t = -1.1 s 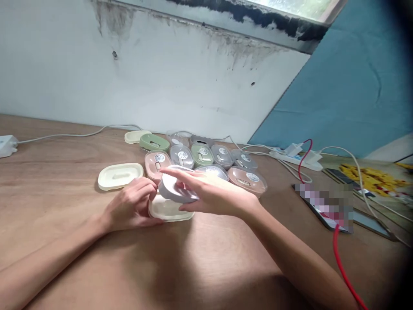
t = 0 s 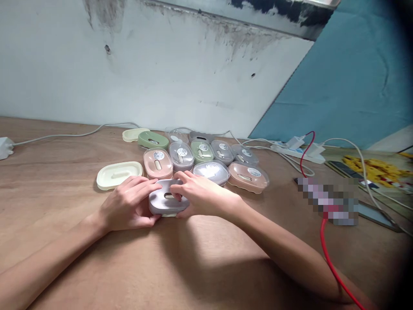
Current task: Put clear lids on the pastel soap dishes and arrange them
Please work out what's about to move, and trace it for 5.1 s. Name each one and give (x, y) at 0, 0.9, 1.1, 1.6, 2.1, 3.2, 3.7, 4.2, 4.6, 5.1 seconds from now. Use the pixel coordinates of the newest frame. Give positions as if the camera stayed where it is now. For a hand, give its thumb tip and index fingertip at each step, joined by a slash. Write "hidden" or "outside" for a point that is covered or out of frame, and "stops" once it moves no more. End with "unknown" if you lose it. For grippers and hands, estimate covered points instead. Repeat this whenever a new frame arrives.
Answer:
clear lid with sticker: (177, 137) (177, 137) (177, 137) (177, 137) (175, 135) (170, 184) (166, 192) (165, 194) (166, 194) (169, 195)
left hand: (154, 208)/(163, 187) (126, 179)/(127, 158) (138, 193)/(150, 177) (157, 216)/(165, 201) (155, 213)/(163, 198) (157, 209)/(158, 174) (157, 210)/(158, 176) (158, 211)/(160, 177) stops
right hand: (178, 216)/(179, 201) (172, 218)/(175, 194) (171, 220)/(172, 194) (168, 149)/(172, 155) (164, 130)/(168, 141) (170, 178)/(170, 169) (174, 208)/(165, 180) (172, 210)/(157, 182) (174, 210)/(161, 182) (177, 212)/(165, 183)

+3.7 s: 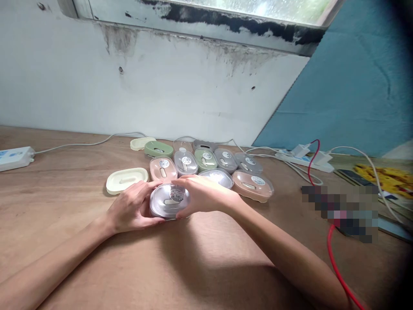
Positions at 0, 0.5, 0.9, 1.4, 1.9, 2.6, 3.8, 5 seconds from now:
cream soap dish base: (127, 180) (127, 180) (127, 180) (127, 180) (127, 180) (132, 178) (170, 211) (182, 234)
gray slotted soap dish insert: (170, 202) (171, 204) (171, 204) (173, 205) (178, 201) (178, 187) stops
green slotted soap dish insert: (158, 149) (158, 149) (158, 149) (158, 149) (158, 149) (158, 149) (157, 148) (199, 216)
clear lid with sticker: (171, 199) (171, 200) (171, 200) (174, 202) (178, 197) (178, 184) stops
left hand: (162, 216)/(164, 183) (164, 217)/(166, 185) (163, 218)/(166, 184) (165, 218)/(167, 186) (155, 192)/(154, 178) (135, 186)/(131, 169) (164, 229)/(170, 197) (181, 240)/(181, 209)
right hand: (179, 215)/(170, 188) (177, 217)/(163, 189) (179, 217)/(167, 189) (182, 219)/(171, 190) (187, 215)/(174, 187) (190, 184)/(185, 163) (158, 155)/(163, 143) (215, 244)/(202, 202)

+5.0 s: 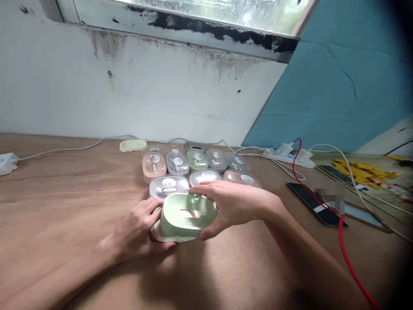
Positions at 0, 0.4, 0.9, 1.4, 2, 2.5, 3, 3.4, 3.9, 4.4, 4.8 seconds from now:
green slotted soap dish insert: (188, 214) (186, 215) (177, 222) (176, 225) (178, 226) (177, 225) (176, 226) (176, 228) (176, 224) stops
clear lid with sticker: (176, 147) (176, 147) (176, 147) (176, 147) (176, 147) (176, 147) (176, 147) (176, 147) (176, 147) (175, 146) (187, 143)
left hand: (173, 240)/(173, 210) (168, 248)/(167, 216) (165, 243)/(158, 213) (163, 250)/(169, 206) (161, 243)/(170, 208) (162, 244)/(169, 211) (163, 246)/(169, 214) (164, 251)/(170, 218) (166, 245)/(169, 213) (166, 249)/(168, 215) (167, 248)/(169, 211)
right hand: (203, 241)/(192, 201) (202, 242)/(192, 205) (189, 245)/(186, 212) (188, 246)/(179, 212) (189, 244)/(174, 208) (185, 250)/(181, 214) (183, 255)/(183, 216) (186, 252)/(173, 212) (175, 166)/(176, 167) (161, 151)/(163, 146) (182, 136)/(182, 132)

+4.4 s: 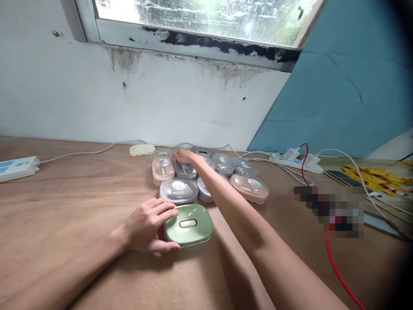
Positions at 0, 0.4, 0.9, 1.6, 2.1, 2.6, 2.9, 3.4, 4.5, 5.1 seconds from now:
green slotted soap dish insert: (188, 224) (188, 224) (188, 224) (187, 224) (185, 227) (184, 228) (183, 228) (181, 232) (199, 226) (228, 212)
clear lid with sticker: (183, 151) (196, 148) (197, 200) (191, 218) (187, 223) (186, 225) (185, 225) (183, 229) (201, 222) (229, 208)
left hand: (179, 248)/(180, 216) (180, 247)/(181, 212) (178, 245)/(177, 195) (177, 246)/(181, 201) (178, 248)/(183, 203) (178, 249)/(184, 209) (176, 242)/(183, 210) (177, 249)/(184, 211) (161, 237)/(161, 211) (169, 224)/(167, 209)
right hand: (171, 155)/(172, 151) (192, 142)/(191, 138) (192, 181)/(186, 182) (209, 236)/(196, 201) (203, 241)/(192, 211) (202, 243)/(193, 213) (201, 241)/(190, 209) (201, 252)/(189, 214) (191, 236)/(189, 238) (210, 219)/(206, 224)

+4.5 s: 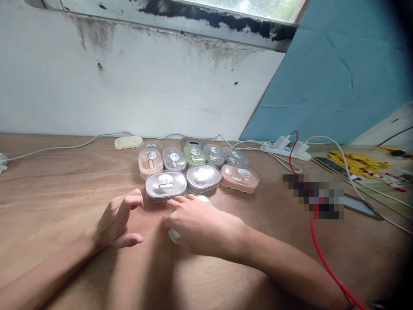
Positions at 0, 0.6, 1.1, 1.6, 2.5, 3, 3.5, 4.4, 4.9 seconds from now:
green slotted soap dish insert: (187, 220) (216, 203) (214, 211) (220, 205) stops
clear lid with sticker: (188, 216) (218, 200) (214, 208) (221, 202) stops
clear lid with sticker: (150, 146) (150, 146) (150, 146) (150, 146) (138, 143) (125, 137) (126, 137) hidden hidden
left hand: (140, 238)/(141, 209) (151, 222)/(148, 206) (147, 196)/(145, 191) (139, 149)/(137, 144) (141, 147)/(131, 138) (127, 143)/(118, 140) (130, 147)/(115, 140) unknown
right hand: (176, 233)/(174, 234) (197, 213)/(193, 217) (205, 208)/(198, 205) (199, 196)/(192, 187) (208, 163)/(206, 158) (206, 166)/(205, 160) stops

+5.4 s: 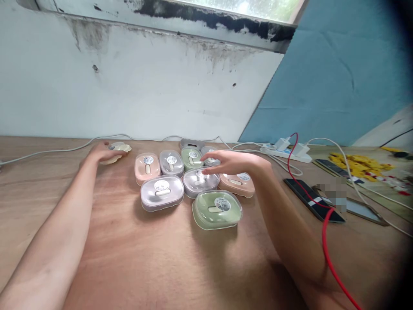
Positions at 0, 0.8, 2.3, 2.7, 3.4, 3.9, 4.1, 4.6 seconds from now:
cream soap dish base: hidden (181, 244) (160, 250) (160, 250) (160, 250) hidden hidden hidden
gray slotted soap dish insert: (191, 144) (191, 144) (186, 129) (184, 184) (154, 213) (167, 237) (167, 236) (167, 233)
clear lid with sticker: hidden (179, 238) (115, 195) (118, 193) (110, 200) (110, 200) (110, 200) (117, 198)
right hand: (203, 173)/(202, 163) (212, 167)/(210, 155) (188, 125)/(183, 127) (195, 167)/(190, 145) (170, 226)/(162, 183) (183, 257)/(167, 217) (186, 262)/(167, 218) (177, 263)/(168, 214)

